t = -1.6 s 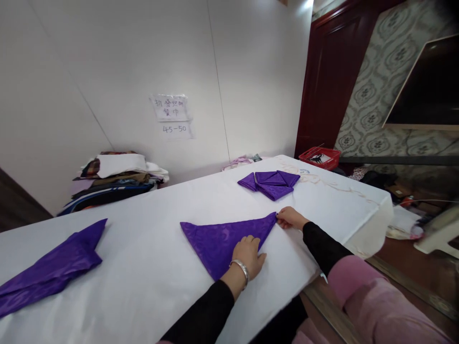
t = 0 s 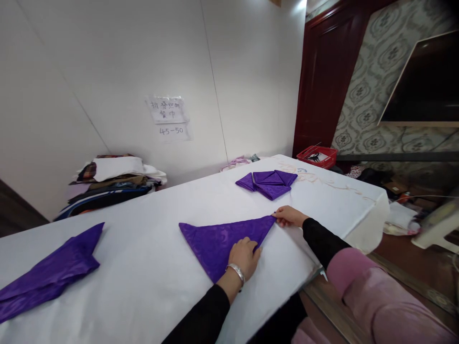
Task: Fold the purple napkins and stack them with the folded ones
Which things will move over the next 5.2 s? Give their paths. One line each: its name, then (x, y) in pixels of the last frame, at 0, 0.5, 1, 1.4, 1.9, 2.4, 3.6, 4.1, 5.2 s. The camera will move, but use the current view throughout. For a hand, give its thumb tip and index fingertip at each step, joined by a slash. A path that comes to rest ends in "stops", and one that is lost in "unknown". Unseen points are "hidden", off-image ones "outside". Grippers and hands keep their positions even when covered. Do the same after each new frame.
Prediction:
purple triangular napkin: (221, 244) (230, 251) (234, 255) (221, 273) (221, 275) (216, 270) (216, 272) (214, 269) (222, 273)
left hand: (258, 247)/(257, 248) (199, 235)/(196, 230) (184, 259)/(184, 260) (160, 297)/(162, 291) (189, 256)/(187, 255) (235, 255)/(232, 240) (244, 269)/(239, 246) (243, 268)/(238, 246) (230, 282)/(224, 256)
right hand: (271, 216)/(277, 218) (272, 217)/(278, 221) (260, 209)/(265, 211) (240, 213)/(245, 214) (241, 212)/(246, 216) (242, 211)/(243, 214) (244, 211)/(245, 214) (224, 238)/(219, 224) (229, 229)/(228, 218)

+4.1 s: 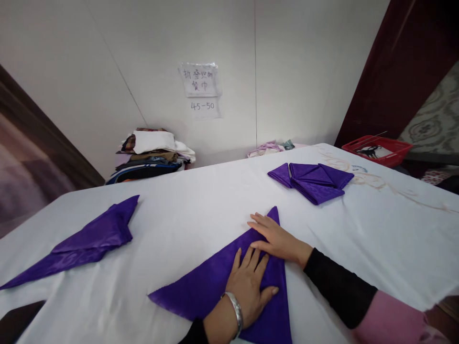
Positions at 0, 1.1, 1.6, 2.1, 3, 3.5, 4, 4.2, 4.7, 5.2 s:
purple triangular napkin: (240, 279) (248, 282) (255, 278) (252, 278) (225, 249) (215, 236) (209, 239) (205, 242) (203, 245) (212, 251)
left hand: (277, 289)/(270, 255) (261, 307)/(253, 265) (167, 314)/(155, 290) (185, 296)/(185, 276) (164, 263)/(162, 264) (153, 261)/(150, 250) (152, 262)/(151, 252) (150, 264)/(150, 254) (143, 275)/(145, 261) (140, 295)/(154, 271)
right hand: (255, 243)/(249, 222) (258, 229)/(257, 214) (261, 229)/(258, 215) (261, 224)/(258, 211) (247, 201)/(247, 187) (232, 190)/(236, 177) (214, 245)/(212, 229) (214, 266)/(212, 242) (241, 259)/(226, 254) (260, 254)/(247, 253)

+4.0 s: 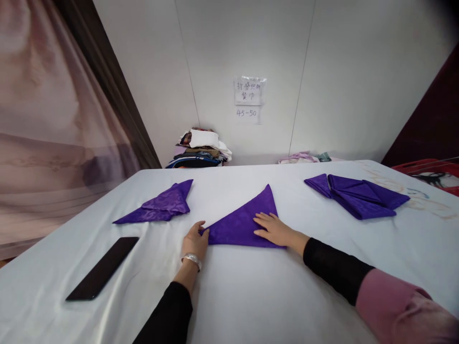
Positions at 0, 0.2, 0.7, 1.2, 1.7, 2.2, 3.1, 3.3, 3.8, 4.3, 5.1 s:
purple triangular napkin: (251, 224) (248, 224) (247, 226) (258, 231) (264, 221) (261, 234) (261, 235) (259, 238) (261, 239) (266, 227) (263, 224)
left hand: (206, 230)/(205, 223) (205, 230)/(204, 224) (203, 236)/(203, 227) (210, 246)/(218, 232) (234, 208)/(234, 204) (225, 243)/(226, 241) (225, 251)/(228, 247) (223, 260)/(226, 256) (222, 263)/(226, 259) (248, 199)/(250, 198) (259, 188)/(256, 188)
right hand: (257, 229)/(253, 216) (259, 244)/(254, 226) (280, 246)/(266, 239) (299, 247)/(285, 243) (294, 249)/(287, 242) (265, 210)/(262, 199) (264, 192)/(264, 194) (263, 191)/(262, 194) (261, 192)/(262, 195) (264, 194)/(262, 195) (265, 194)/(263, 193)

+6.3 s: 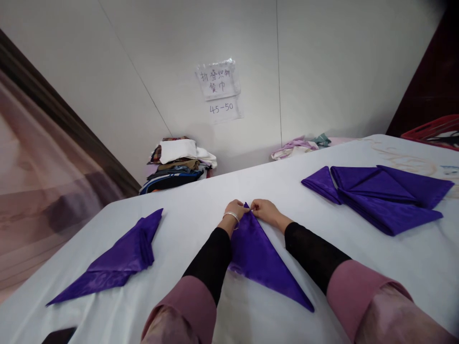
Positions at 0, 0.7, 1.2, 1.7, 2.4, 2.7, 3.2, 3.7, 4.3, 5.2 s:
purple triangular napkin: (258, 257) (257, 254) (255, 255) (256, 255) (258, 254) (274, 263) (291, 291) (280, 288) (283, 286) (278, 288)
right hand: (254, 212)/(251, 212) (254, 213)/(251, 212) (295, 301)/(284, 275) (307, 312)/(288, 276) (311, 311)/(290, 279) (348, 279)/(322, 253) (342, 257)/(327, 241) (318, 265)/(308, 242) (332, 245)/(323, 242) (335, 238)/(331, 244)

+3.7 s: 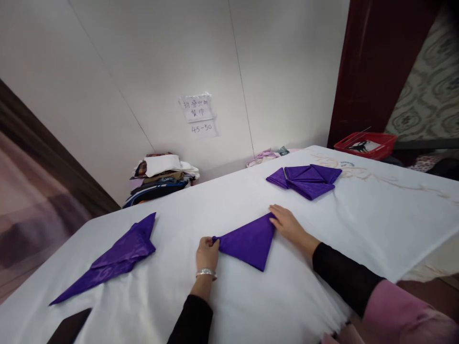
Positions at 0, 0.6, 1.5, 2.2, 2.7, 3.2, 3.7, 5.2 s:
left hand: (217, 240)/(214, 240) (240, 235)/(233, 223) (273, 252)/(268, 234) unknown
right hand: (272, 220)/(268, 211) (282, 212)/(278, 212) (283, 207)/(282, 212) (278, 208)/(278, 212) (285, 213)/(275, 208) (281, 212)/(275, 213) (279, 213)/(280, 215) (269, 222)/(268, 211)

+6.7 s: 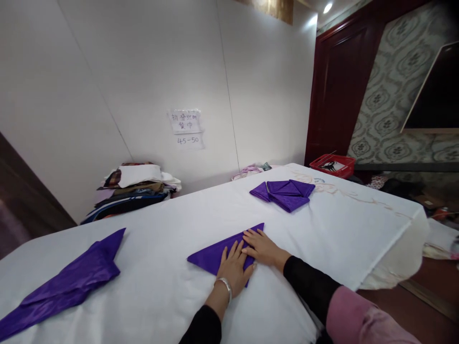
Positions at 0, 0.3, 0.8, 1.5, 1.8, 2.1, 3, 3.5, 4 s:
purple triangular napkin: (231, 254) (231, 253) (230, 254) (237, 257) (236, 258) (235, 257) (231, 268) (237, 267) (234, 274)
left hand: (254, 265)/(249, 247) (255, 265)/(249, 246) (255, 267)/(252, 245) (232, 261)/(225, 250) (205, 262)/(202, 254) (200, 260)/(198, 256) (197, 283)/(194, 272) (219, 309)/(218, 288) (217, 269)/(227, 265)
right hand: (243, 251)/(240, 237) (250, 239)/(251, 227) (240, 258)/(236, 241) (243, 261)/(239, 246) unknown

